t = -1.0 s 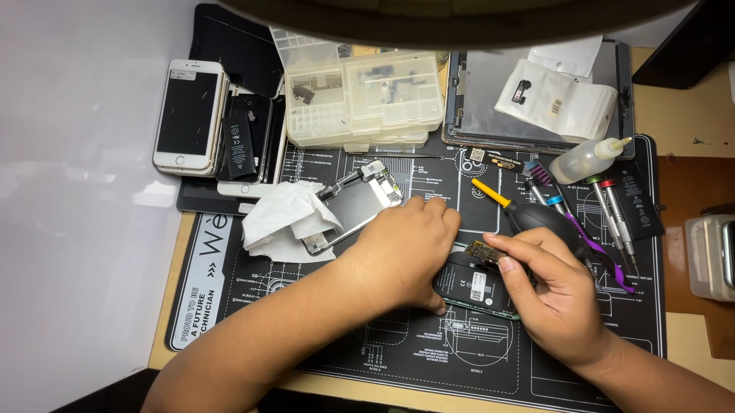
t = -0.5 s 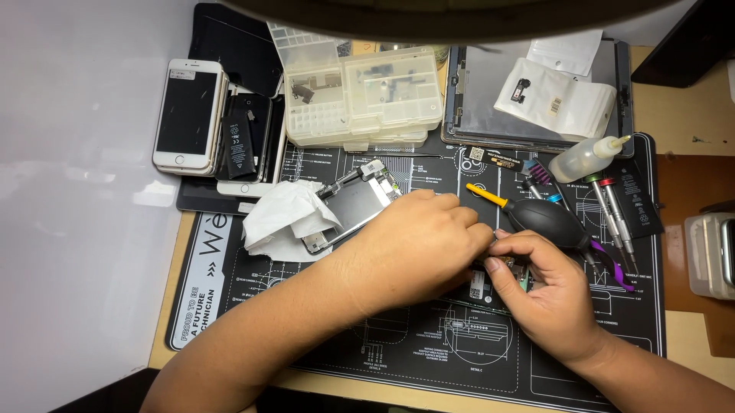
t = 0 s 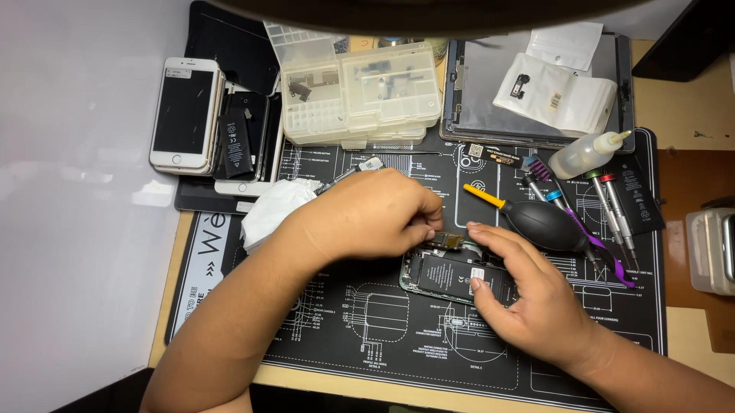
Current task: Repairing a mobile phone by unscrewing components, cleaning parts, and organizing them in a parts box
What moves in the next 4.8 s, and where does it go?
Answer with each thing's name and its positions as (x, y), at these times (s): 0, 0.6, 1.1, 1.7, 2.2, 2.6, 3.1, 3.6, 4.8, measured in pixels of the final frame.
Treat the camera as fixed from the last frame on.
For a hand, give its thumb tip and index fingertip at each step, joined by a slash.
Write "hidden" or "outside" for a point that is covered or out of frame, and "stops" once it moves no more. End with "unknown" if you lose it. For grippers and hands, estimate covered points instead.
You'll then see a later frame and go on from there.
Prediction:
small phone logic board: (448, 241) (464, 252) (457, 250) stops
left hand: (427, 232)/(430, 235) (460, 245)/(464, 248) (454, 228)/(466, 231) (439, 219)/(450, 216) (438, 220)/(450, 217) (437, 219)/(449, 217) (437, 220)/(449, 217) (436, 219)/(448, 217) (422, 235)/(435, 242)
right hand: (475, 280)/(473, 233) (475, 268)/(474, 254) (477, 269)/(474, 256) (471, 266)/(469, 254) stops

